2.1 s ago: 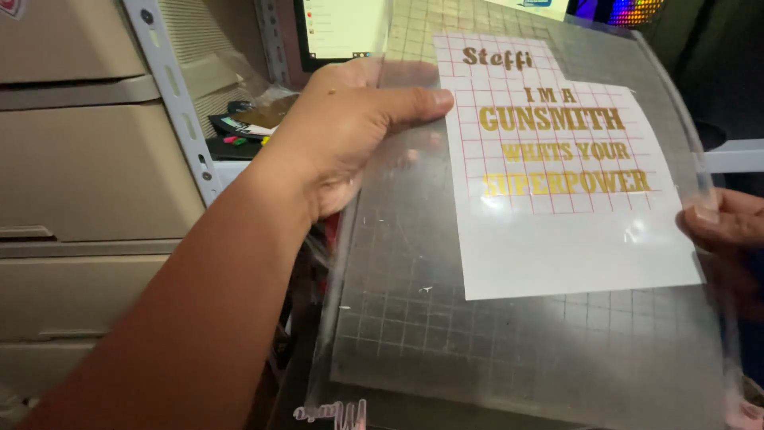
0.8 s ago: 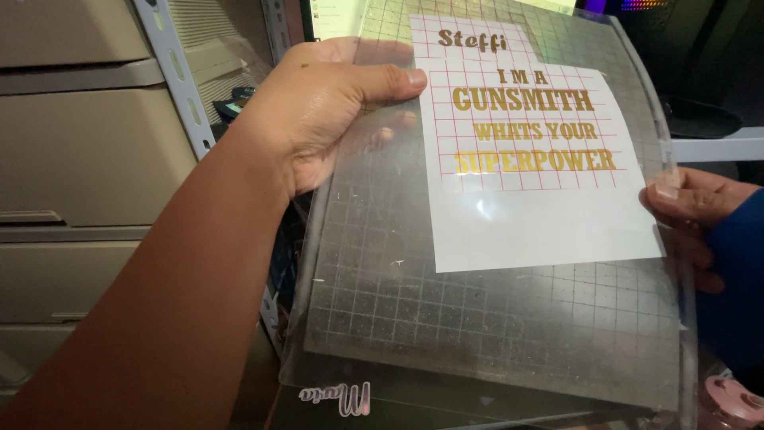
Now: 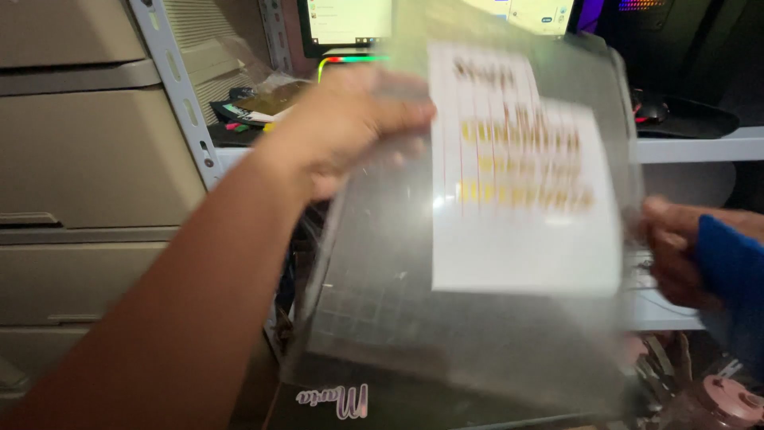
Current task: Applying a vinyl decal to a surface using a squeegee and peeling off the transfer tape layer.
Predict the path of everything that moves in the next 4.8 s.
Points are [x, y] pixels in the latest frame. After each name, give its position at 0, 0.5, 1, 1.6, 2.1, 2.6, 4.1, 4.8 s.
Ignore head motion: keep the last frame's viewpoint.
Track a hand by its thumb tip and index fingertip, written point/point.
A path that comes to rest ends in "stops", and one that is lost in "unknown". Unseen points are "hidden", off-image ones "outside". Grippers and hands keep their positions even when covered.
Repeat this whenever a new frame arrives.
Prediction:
clear cutting mat with gold-lettered decal sheet: [489, 221] [506, 311] [487, 366] [501, 378] [494, 366] [513, 365] [518, 369] [520, 369]
blue squeegee: [732, 272] [700, 342] [608, 275] [523, 345] [557, 328] [582, 335] [575, 329] [582, 367]
left hand: [432, 113]/[431, 93] [488, 253]/[493, 242] [475, 306]/[465, 280] [507, 386]/[495, 321] [502, 382]/[484, 322] [528, 376]/[508, 317] [538, 386]/[501, 316] [543, 390]/[506, 311]
right hand: [654, 204]/[673, 251] [739, 270]/[683, 347] [614, 220]/[626, 209] [538, 352]/[503, 343] [524, 365]/[505, 349] [557, 361]/[538, 353] [539, 362]/[515, 343] [595, 376]/[561, 371]

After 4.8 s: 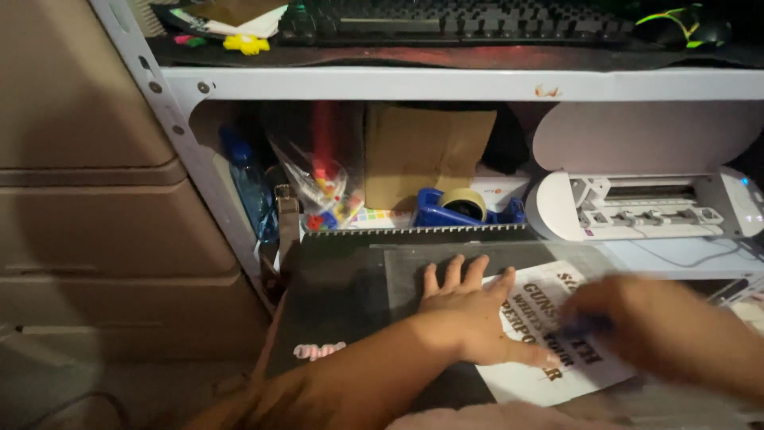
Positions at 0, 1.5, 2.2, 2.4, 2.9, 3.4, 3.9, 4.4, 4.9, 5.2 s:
blue squeegee: [585, 326] [546, 270] [541, 309] [555, 321] [525, 285] [533, 293] [566, 334] [555, 321] [532, 287] [569, 341]
left hand: [555, 365]/[510, 269] [559, 356]/[479, 259] [525, 350]/[482, 281] [529, 370]/[467, 266] [536, 379]/[464, 251] [539, 389]/[459, 255] [540, 394]/[461, 254] [540, 398]/[459, 259] [546, 398]/[468, 267] [535, 400]/[466, 265]
right hand: [597, 336]/[562, 329] [498, 247]/[556, 254] [553, 342]/[532, 311] [524, 351]/[517, 323] [505, 300]/[482, 281] [514, 313]/[483, 292] [540, 376]/[531, 341] [541, 348]/[524, 329] [515, 302]/[488, 294] [541, 395]/[520, 339]

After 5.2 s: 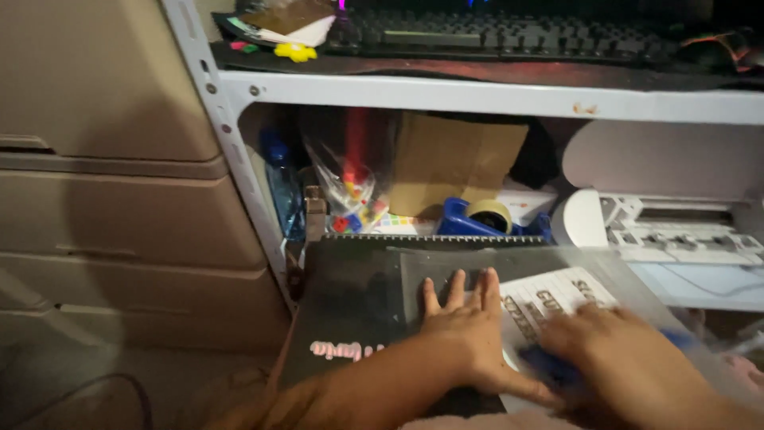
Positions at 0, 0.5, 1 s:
right hand: [559, 407]/[539, 349] [569, 410]/[551, 361] [571, 417]/[544, 359]

